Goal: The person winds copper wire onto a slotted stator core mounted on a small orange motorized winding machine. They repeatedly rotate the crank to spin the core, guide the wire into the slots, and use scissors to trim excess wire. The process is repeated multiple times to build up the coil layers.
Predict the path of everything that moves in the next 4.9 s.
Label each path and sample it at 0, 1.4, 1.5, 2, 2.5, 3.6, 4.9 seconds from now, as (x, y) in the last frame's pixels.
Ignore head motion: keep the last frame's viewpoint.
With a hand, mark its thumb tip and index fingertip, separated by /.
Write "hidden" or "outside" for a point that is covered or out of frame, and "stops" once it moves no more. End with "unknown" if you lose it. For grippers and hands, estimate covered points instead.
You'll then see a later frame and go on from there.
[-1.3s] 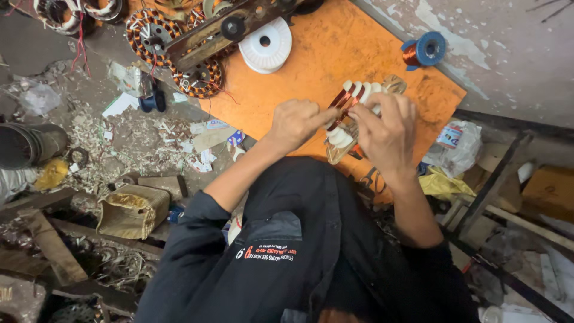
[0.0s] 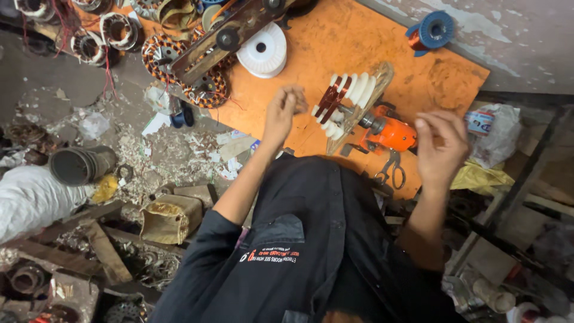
white stepped coil former with copper windings: (352, 105) (330, 93) (329, 95) (328, 100) (328, 104) (329, 90) (337, 92)
left hand: (295, 95)/(301, 91) (301, 91)/(305, 93) (303, 93)/(306, 94) (304, 94)/(307, 97) (301, 94)/(305, 95) (312, 108)/(310, 100) (316, 108)/(314, 100)
right hand: (421, 121)/(424, 114) (312, 102)/(315, 96) (312, 103)/(317, 98) (318, 104)/(319, 101) (321, 107)/(320, 99) (312, 109)/(313, 105) (328, 107)/(324, 106)

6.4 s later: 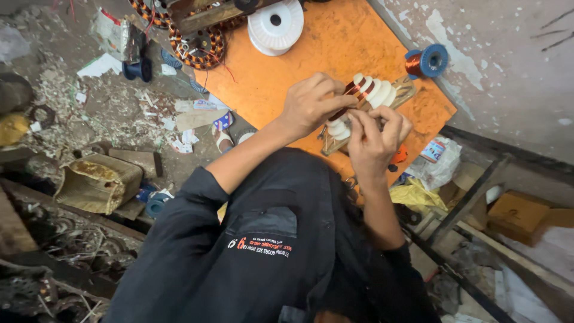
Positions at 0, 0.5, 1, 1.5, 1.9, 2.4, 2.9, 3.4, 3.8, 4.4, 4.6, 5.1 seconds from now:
white stepped coil former with copper windings: (363, 102) (359, 100) (367, 104) (370, 101) (359, 100) (351, 86) (361, 80) (359, 85) (357, 80) (357, 80) (357, 80) (360, 76)
orange winding machine crank with black handle: hidden hidden hidden hidden (399, 162) (374, 153) (373, 160) (433, 148) (376, 150) (391, 142) (386, 177) (370, 159)
left hand: (346, 106)/(354, 96) (340, 116)/(351, 106) (348, 111)/(346, 96) (352, 109)/(355, 100) (299, 76)/(309, 77) (311, 126)/(316, 115) (304, 126)/(307, 122) stops
right hand: (351, 115)/(355, 112) (356, 103)/(360, 98) (379, 124)/(390, 112) (403, 136)/(410, 127) (429, 150)/(436, 142) (368, 158)/(382, 153) (367, 164)/(377, 163) (444, 160)/(448, 149) (375, 154)/(380, 145) (380, 142)/(388, 132) (386, 190)/(383, 177) (369, 168)/(374, 163)

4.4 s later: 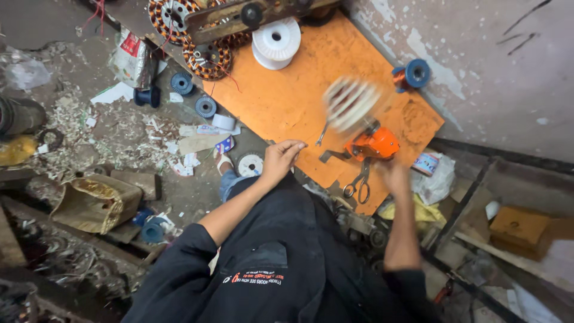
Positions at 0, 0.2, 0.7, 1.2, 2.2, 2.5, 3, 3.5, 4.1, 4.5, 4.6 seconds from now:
orange winding machine crank with black handle: (387, 161) (383, 194) (368, 179) (380, 165) (427, 143) (375, 194) (367, 176) (397, 158) (427, 143) (377, 166) (376, 166)
left hand: (301, 144)/(306, 146) (301, 144)/(306, 146) (301, 146)/(305, 147) (300, 145)/(304, 147) (300, 146)/(304, 148) (301, 146)/(305, 149) (300, 146)/(304, 149) (300, 147)/(305, 149) (302, 146)/(306, 149) (313, 140)/(315, 145) (318, 137)/(321, 142)
right hand: (377, 162)/(384, 153) (385, 207)/(382, 195) (368, 187)/(372, 183) (374, 167)/(379, 165) (425, 147)/(429, 140) (375, 205)/(376, 195) (366, 183)/(368, 173) (383, 155)/(392, 154) (424, 148)/(431, 140) (376, 168)/(381, 161) (375, 168)/(383, 162)

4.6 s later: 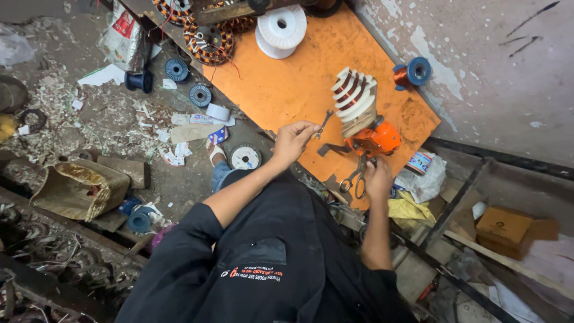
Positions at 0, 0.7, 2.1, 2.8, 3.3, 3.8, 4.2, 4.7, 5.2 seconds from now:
white stepped coil former with copper windings: (355, 99) (353, 116) (353, 116) (353, 116) (353, 116) (353, 116) (372, 106) (355, 104) (357, 99)
orange winding machine crank with black handle: (371, 160) (379, 175) stops
large metal scissors: (357, 175) (366, 178) (397, 135) (408, 127) (547, 114) stops
left hand: (316, 128)/(318, 134) (307, 138)/(308, 141) (351, 99)/(352, 93) (363, 70)/(361, 66) (376, 85)/(368, 92) (348, 54)/(343, 39) (362, 116)/(363, 77) (344, 129)/(337, 94) (352, 129)/(354, 114)
right hand: (369, 163)/(377, 156) (350, 198)/(362, 188) (388, 181)/(405, 133) (405, 164)/(418, 129) (406, 148)/(414, 128) (405, 109)/(412, 103) (398, 112)/(403, 99) (374, 111)/(379, 104) (369, 114)/(355, 102)

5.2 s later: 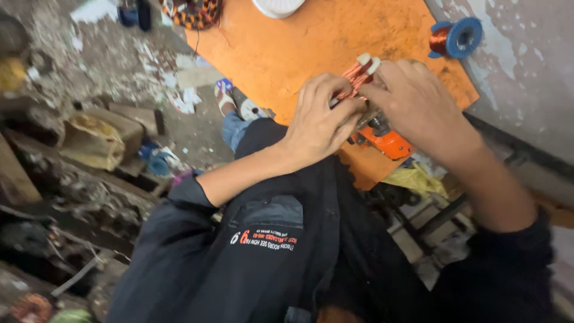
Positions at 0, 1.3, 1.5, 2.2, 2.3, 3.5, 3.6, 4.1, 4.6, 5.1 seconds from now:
white stepped coil former with copper windings: (361, 88) (362, 88) (361, 89) (357, 99) (358, 92) (377, 93) (382, 94) (380, 91) (368, 79) (362, 56)
orange winding machine crank with black handle: (391, 149) (391, 149) (391, 149) (391, 149) (391, 149) (391, 149) (391, 149) (391, 149) (391, 149) (386, 132)
left hand: (355, 119)/(358, 103) (367, 103)/(374, 93) (361, 101)/(375, 91) (360, 91)/(370, 81) (359, 88)/(369, 80) (385, 88)/(398, 77) (384, 86)/(392, 73) (377, 88)/(379, 80) (322, 104)/(326, 99) (310, 115)/(325, 100)
right hand: (377, 104)/(361, 87) (390, 91)/(374, 80) (387, 92)/(380, 83) (392, 96)/(386, 80) (391, 105)/(384, 92) (384, 101)/(392, 97) (396, 107)/(402, 101) (441, 127)/(445, 121) (433, 140)/(436, 133) (375, 141)/(388, 134)

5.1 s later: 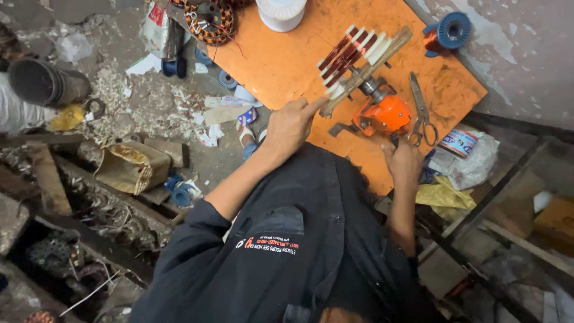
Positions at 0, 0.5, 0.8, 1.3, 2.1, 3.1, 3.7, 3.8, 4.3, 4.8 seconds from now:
white stepped coil former with copper windings: (359, 65) (371, 52) (359, 54) (369, 55) (375, 51) (368, 50) (368, 54) (365, 58) (374, 53) (375, 55)
orange winding machine crank with black handle: (395, 141) (388, 152) (421, 157) (408, 126) (391, 141) (455, 140) (409, 160) (445, 152) (392, 149) (438, 108)
left hand: (309, 116)/(322, 101) (311, 113)/(315, 108) (309, 114)/(313, 112) (310, 115)/(313, 115) (307, 116)/(310, 117) stops
right hand: (382, 148)/(395, 140) (379, 159)/(391, 158) (423, 164)/(432, 152) (400, 123)/(408, 116) (387, 147)/(393, 142) (458, 145)/(468, 131) (409, 173)/(415, 159) (443, 162)/(452, 148) (389, 159)/(394, 152) (431, 108)/(438, 97)

